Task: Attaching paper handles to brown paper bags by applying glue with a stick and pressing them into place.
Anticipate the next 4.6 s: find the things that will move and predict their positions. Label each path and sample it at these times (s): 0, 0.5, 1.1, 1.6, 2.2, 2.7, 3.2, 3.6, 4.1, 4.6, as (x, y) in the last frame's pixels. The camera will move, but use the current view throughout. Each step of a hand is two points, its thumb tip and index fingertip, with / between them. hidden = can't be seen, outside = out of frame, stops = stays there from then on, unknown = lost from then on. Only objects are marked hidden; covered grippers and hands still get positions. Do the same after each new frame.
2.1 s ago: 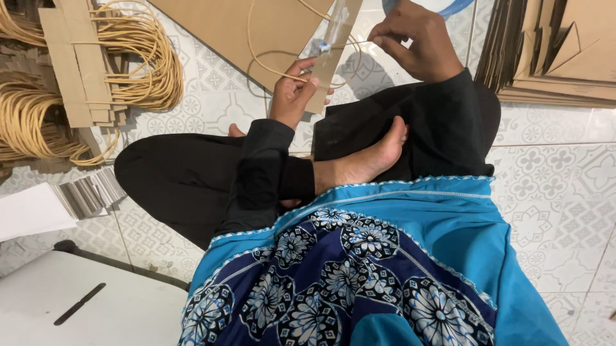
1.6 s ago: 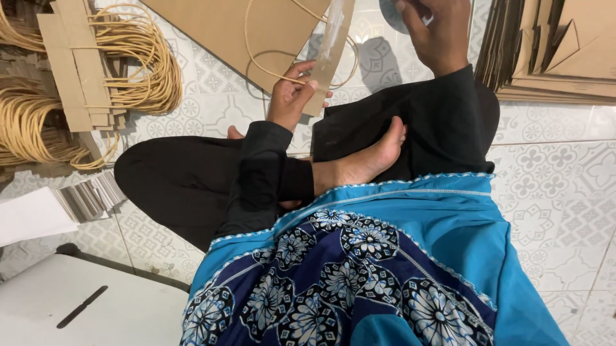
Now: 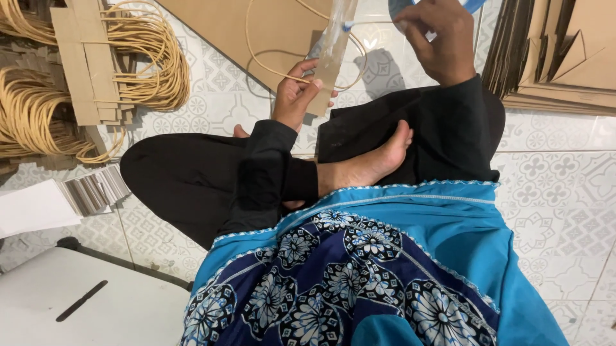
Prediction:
thin glue stick with blue tip: (377, 22) (358, 67) (364, 39) (356, 54) (354, 45) (369, 23) outside outside (376, 20) (380, 17)
right hand: (403, 26)/(399, 20) (380, 64)/(372, 59) (386, 44)/(382, 39) (378, 52)/(373, 48) (376, 48)/(370, 44) (393, 28)/(388, 23) (398, 10)/(395, 5) (400, 14)/(396, 3) (400, 27)/(397, 20) (404, 24)/(399, 19)

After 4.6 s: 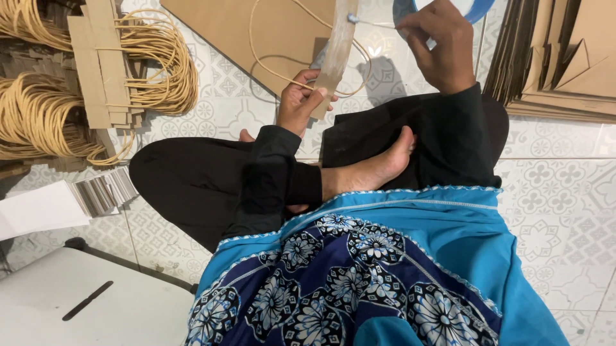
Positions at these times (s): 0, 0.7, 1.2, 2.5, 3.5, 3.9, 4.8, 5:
twisted paper handle with brown backing strip: (343, 31) (327, 24) (312, 27) (302, 28) (299, 29) (300, 29) (306, 29) (308, 31)
thin glue stick with blue tip: (383, 25) (354, 66) (339, 63) (323, 90) (320, 99) (323, 98) (326, 91) (337, 63)
left hand: (324, 95)/(325, 76) (310, 81)/(317, 61) (294, 72)/(306, 50) (273, 68)/(292, 41) (273, 68)/(291, 42) (272, 68)/(292, 42) (273, 71)/(290, 46) (274, 71)/(292, 47)
right hand: (407, 32)/(402, 27) (373, 70)/(368, 66) (358, 67)/(352, 61) (342, 94)/(332, 90) (340, 101)/(329, 97) (343, 98)/(333, 95) (348, 91)/(338, 86) (356, 65)/(348, 63)

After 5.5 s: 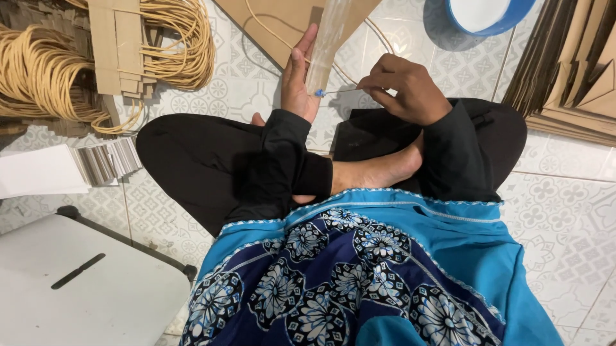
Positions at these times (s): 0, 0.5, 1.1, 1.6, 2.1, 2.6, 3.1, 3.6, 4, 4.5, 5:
twisted paper handle with brown backing strip: (334, 15) (340, 17) (338, 17) (343, 17) (344, 17) (350, 18) stops
thin glue stick with blue tip: (349, 89) (369, 51) (355, 84) (386, 29) (357, 69) (352, 70) (371, 38) (380, 31) (358, 70) (400, 14) (370, 57)
left hand: (294, 54)/(314, 29) (299, 55)/(319, 31) (298, 55)/(317, 32) (300, 56)/(323, 35) (301, 56)/(321, 32) (304, 57)/(324, 32) stops
right hand: (371, 91)/(362, 86) (390, 53)/(386, 50) (377, 84)/(369, 79) (408, 39)/(404, 33) (380, 68)/(373, 64) (373, 70)/(367, 65) (392, 50)/(387, 45) (401, 39)/(397, 35) (380, 68)/(374, 64) (417, 27)/(414, 26) (391, 55)/(386, 54)

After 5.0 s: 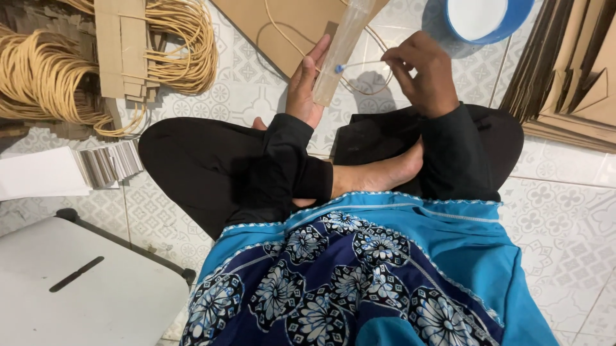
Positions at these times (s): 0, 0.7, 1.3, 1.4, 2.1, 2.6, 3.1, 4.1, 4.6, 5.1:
twisted paper handle with brown backing strip: (351, 25) (350, 24) (342, 24) (341, 23) (342, 23) (333, 20) (326, 19) (423, 56) (516, 42) (435, 22)
thin glue stick with blue tip: (371, 62) (373, 58) (357, 83) (355, 89) (380, 45) (433, 39) (482, 33) stops
flat brown paper bag: (295, 23) (295, 23) (295, 23) (295, 23) (295, 23) (295, 23) (295, 23) (295, 23) (288, 22) (269, 16)
left hand: (306, 61)/(328, 40) (305, 61)/(326, 40) (300, 61)/(319, 38) (299, 61)/(319, 38) (301, 61)/(321, 38) (291, 56)/(311, 36) (290, 59)/(309, 41) (338, 77)/(380, 80) (325, 70)/(331, 63) (293, 43)/(294, 38)
right hand: (391, 61)/(386, 60) (394, 57)/(390, 55) (377, 85)/(371, 81) (375, 89)/(369, 85) (402, 51)/(398, 47) (485, 15)/(490, 7) (403, 54)/(403, 36) (435, 26)/(434, 15) (505, 10)/(507, 6) (441, 42)/(444, 37)

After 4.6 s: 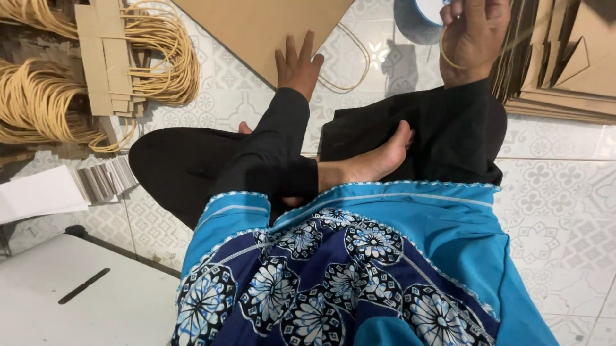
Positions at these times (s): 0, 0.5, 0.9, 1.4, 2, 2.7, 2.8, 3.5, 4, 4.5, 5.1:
twisted paper handle with brown backing strip: (491, 24) (409, 11) (317, 35) (317, 34) (321, 39) (324, 42) (324, 42) (324, 42) (323, 41) (324, 38) (328, 43)
flat brown paper bag: (268, 25) (248, 21) (247, 19) (248, 24) (254, 26) (256, 27) stops
left hand: (310, 69)/(315, 61) (275, 45)/(274, 40) (268, 47)/(270, 36) (272, 53)/(279, 36) (281, 58)/(286, 39) (286, 59)/(288, 41) stops
right hand: outside (417, 31)/(419, 26) (353, 28)/(354, 25) (346, 17)/(345, 13) (343, 23)/(343, 18) (342, 25)/(343, 18) (342, 25)/(343, 19) (344, 26)/(344, 19) (345, 22)/(343, 17) (334, 65)/(324, 56) (327, 73)/(308, 63)

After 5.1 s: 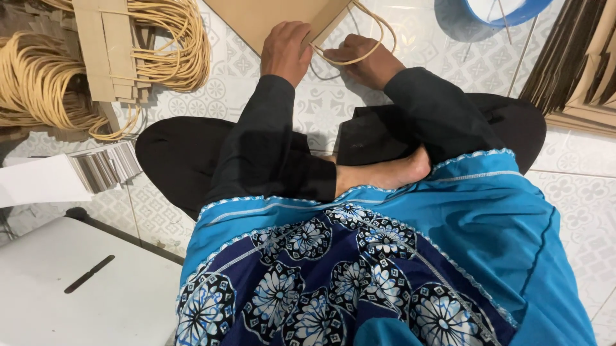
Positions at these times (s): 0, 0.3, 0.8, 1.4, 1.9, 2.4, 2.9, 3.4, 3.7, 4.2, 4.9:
right hand: (347, 65)/(328, 54) (347, 66)/(328, 54) (345, 65)/(328, 52) (346, 68)/(329, 53) (333, 60)/(320, 45) (331, 59)/(323, 52) (332, 57)/(319, 46) (333, 56)/(321, 44) (338, 61)/(319, 43) (336, 59)/(317, 42) (339, 67)/(324, 51)

